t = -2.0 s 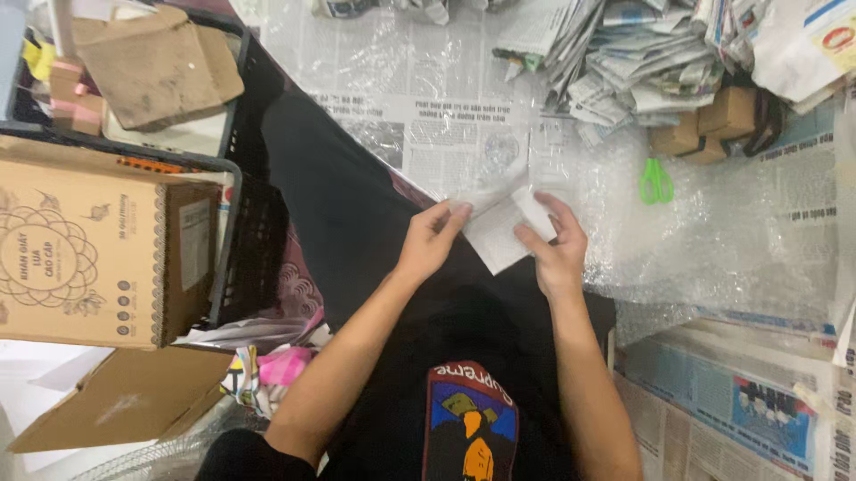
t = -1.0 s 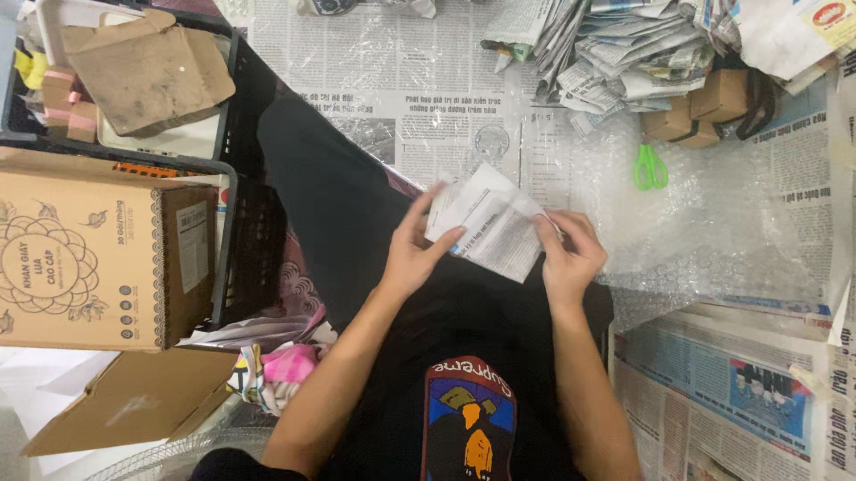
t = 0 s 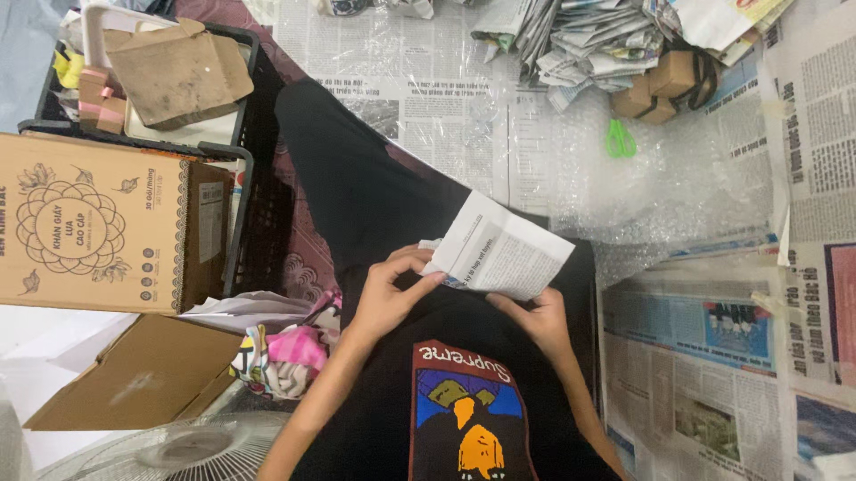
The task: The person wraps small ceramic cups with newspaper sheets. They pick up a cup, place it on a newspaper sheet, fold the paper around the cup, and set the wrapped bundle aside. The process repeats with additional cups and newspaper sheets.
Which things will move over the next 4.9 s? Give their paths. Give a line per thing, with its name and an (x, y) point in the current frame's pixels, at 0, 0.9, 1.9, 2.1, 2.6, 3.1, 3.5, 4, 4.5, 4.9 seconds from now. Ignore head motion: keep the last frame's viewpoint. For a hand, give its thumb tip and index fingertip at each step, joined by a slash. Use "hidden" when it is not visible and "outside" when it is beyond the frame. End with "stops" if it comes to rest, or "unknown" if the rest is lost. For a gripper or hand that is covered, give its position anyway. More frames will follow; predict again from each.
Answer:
newspaper sheet with blue headline: (500, 250) (487, 251) (460, 257) (467, 245) (487, 191) (506, 196) (479, 200) (444, 211) (472, 185) (469, 160)
small clear glass cup: (483, 118) (483, 118) (483, 118) hidden hidden hidden hidden (474, 118) (541, 114) (481, 184)
left hand: (440, 279)/(434, 278) (435, 291)/(443, 277) (411, 294)/(421, 287) (418, 286)/(426, 280) (465, 233)/(461, 220) (488, 211)/(482, 190) (421, 185)/(420, 191) (389, 198)/(392, 196) (420, 167)/(414, 178) (426, 186)/(412, 177)
right hand: (495, 301)/(496, 284) (492, 298)/(490, 282) (485, 297)/(480, 287) (489, 280)/(486, 271) (527, 214)/(543, 183) (517, 199)/(516, 190) (537, 203)/(567, 173) (472, 134)/(466, 101) (542, 119)/(564, 101) (474, 189)/(488, 182)

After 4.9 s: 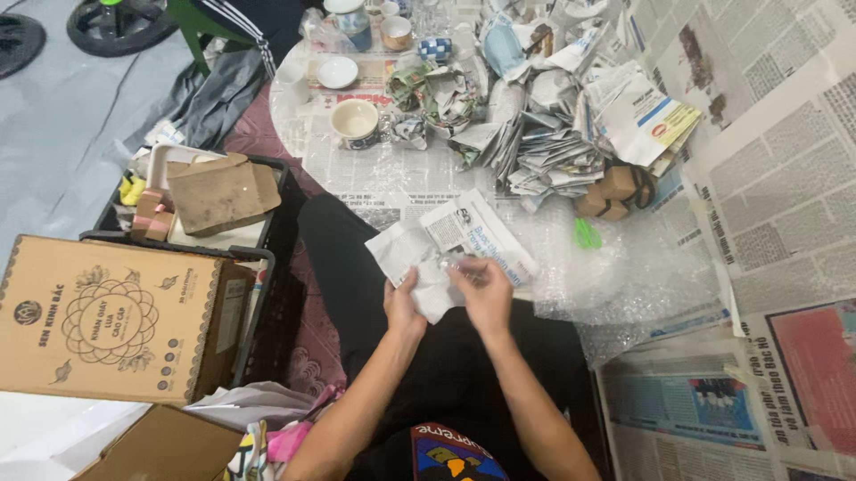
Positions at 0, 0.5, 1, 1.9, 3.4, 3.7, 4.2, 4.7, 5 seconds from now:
newspaper sheet with blue headline: (449, 250) (456, 248) (436, 238) (472, 266) (467, 260) (471, 250) (464, 252) (449, 248) (448, 245)
small clear glass cup: (461, 270) (444, 285) (447, 286) (466, 278) (467, 281) (466, 281) (461, 281) hidden hidden
left hand: (413, 271)/(402, 264) (415, 270)/(431, 262) (420, 274)/(428, 262) (447, 286)/(437, 268) (429, 288)/(435, 289) (432, 285)/(430, 271) (444, 297)/(446, 277) (441, 291)/(440, 271) (434, 283)/(441, 269)
right hand: (450, 270)/(461, 264) (430, 293)/(442, 279) (477, 284)/(493, 267) (486, 279)/(498, 273) (494, 274)/(493, 281) (491, 274)/(491, 281) (488, 275)/(488, 285) (511, 273)/(496, 260) (479, 291)/(477, 265)

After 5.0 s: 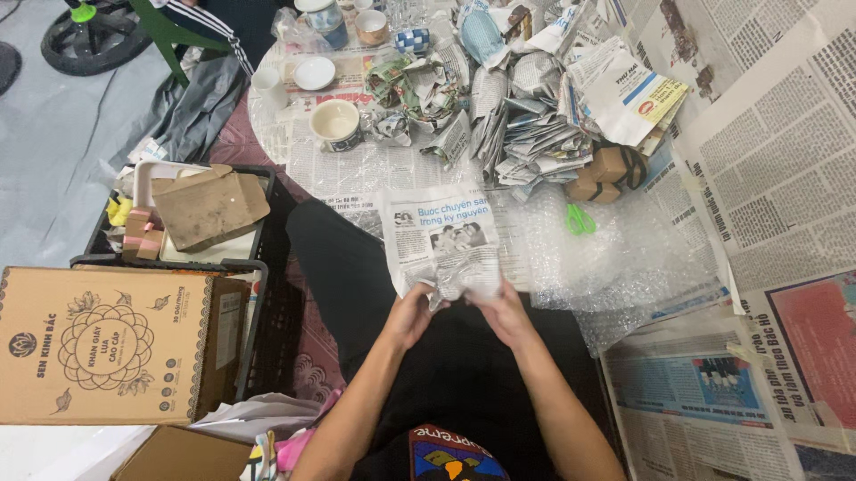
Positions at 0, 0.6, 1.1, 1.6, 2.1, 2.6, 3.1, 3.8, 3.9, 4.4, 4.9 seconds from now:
newspaper sheet with blue headline: (444, 246) (450, 248) (450, 246) (453, 252) (444, 249) (446, 247) (465, 245) (485, 238) (486, 239) (497, 243) (483, 242)
left hand: (432, 285)/(439, 271) (445, 293)/(443, 272) (449, 300)/(444, 275) (444, 311)/(447, 274) (444, 286)/(445, 275) (432, 280)/(446, 279) (443, 279)/(446, 277) (450, 282)/(434, 260) (449, 284)/(434, 259) (449, 292)/(452, 270) (443, 285)/(436, 264)
right hand: (478, 290)/(475, 263) (500, 269)/(504, 259) (488, 275)/(479, 274) (485, 283)/(478, 281) (480, 283)/(471, 283) (462, 300)/(464, 283) (470, 282)/(467, 288) (478, 274)/(474, 274) (481, 272)/(476, 274) stops

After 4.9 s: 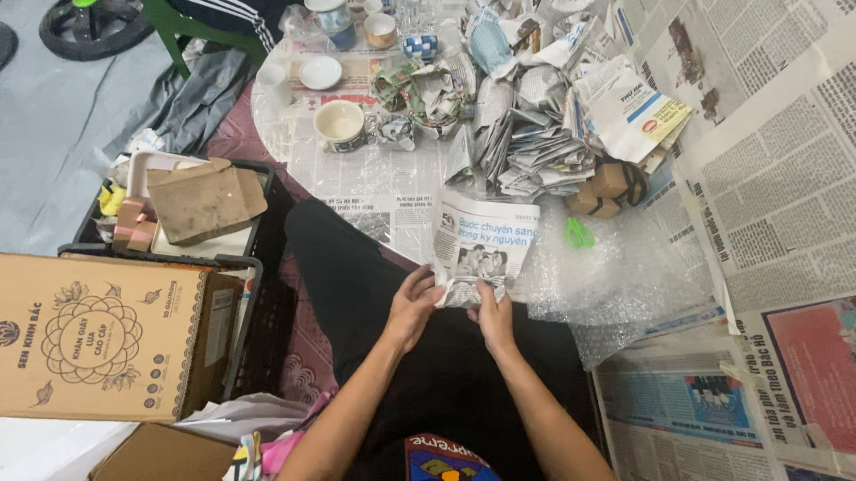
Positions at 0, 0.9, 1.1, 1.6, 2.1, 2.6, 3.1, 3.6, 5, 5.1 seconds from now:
newspaper sheet with blue headline: (481, 250) (455, 261) (439, 267) (458, 268) (436, 269) (432, 277) (427, 280) (454, 278) (472, 273) (471, 275)
left hand: (440, 291)/(433, 270) (442, 287)/(440, 278) (441, 285)/(445, 285) (459, 301)/(448, 273) (438, 285)/(435, 269) (425, 296)/(435, 292) (426, 291)/(437, 286) (441, 289)/(443, 272) (460, 311)/(444, 289) (459, 309)/(449, 286)
right hand: (483, 281)/(473, 284) (469, 283)/(474, 269) (468, 286)/(470, 275) (472, 282)/(480, 277) (466, 299)/(460, 288) (458, 309)/(455, 295) (463, 307)/(455, 293) (481, 294)/(473, 291) (484, 287)/(472, 288) (484, 287)/(473, 290)

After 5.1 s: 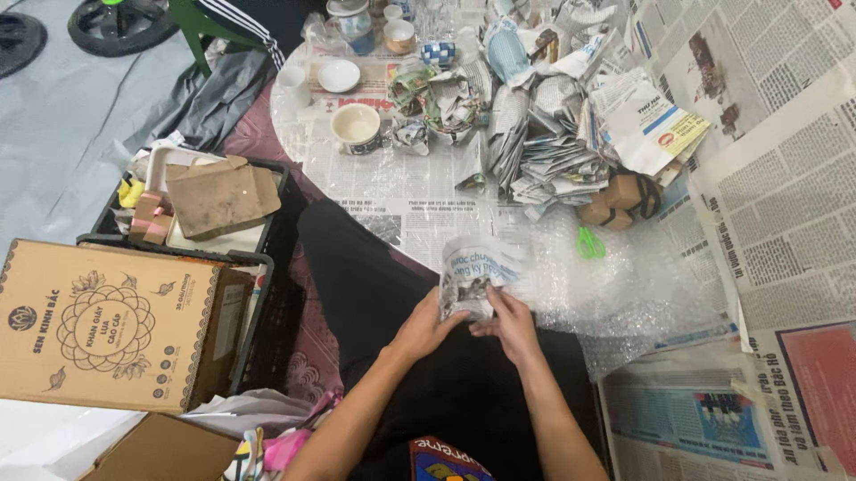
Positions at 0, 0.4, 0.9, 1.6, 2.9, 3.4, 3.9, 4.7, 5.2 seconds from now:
newspaper sheet with blue headline: (479, 278) (449, 275) (451, 275) (461, 296) (462, 296) (461, 300) (453, 309) (461, 302) (460, 299)
left hand: (466, 312)/(457, 288) (445, 291)/(452, 295) (445, 299)/(449, 295) (455, 304)/(457, 303) (465, 318)/(458, 296) (466, 319)/(462, 308) (459, 310)/(459, 313) (459, 309)/(462, 300) (452, 297)/(460, 288)
right hand: (491, 291)/(480, 293) (468, 314)/(468, 296) (466, 312)/(466, 299) (475, 307)/(470, 301) (472, 304)/(469, 295) (470, 304)/(466, 297) (467, 331)/(461, 301) (471, 303)/(470, 297) (470, 305)/(468, 293)

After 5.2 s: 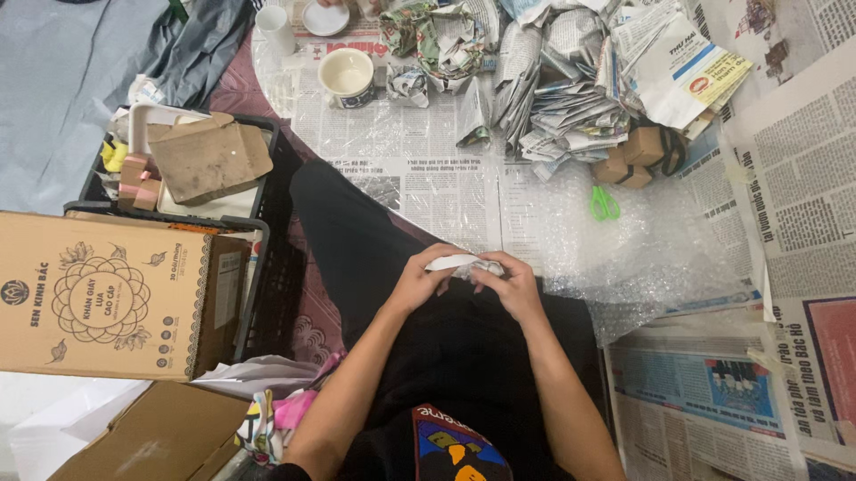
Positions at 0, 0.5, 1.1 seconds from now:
left hand: (456, 266)/(464, 256) (464, 276)/(465, 262) (472, 286)/(468, 255)

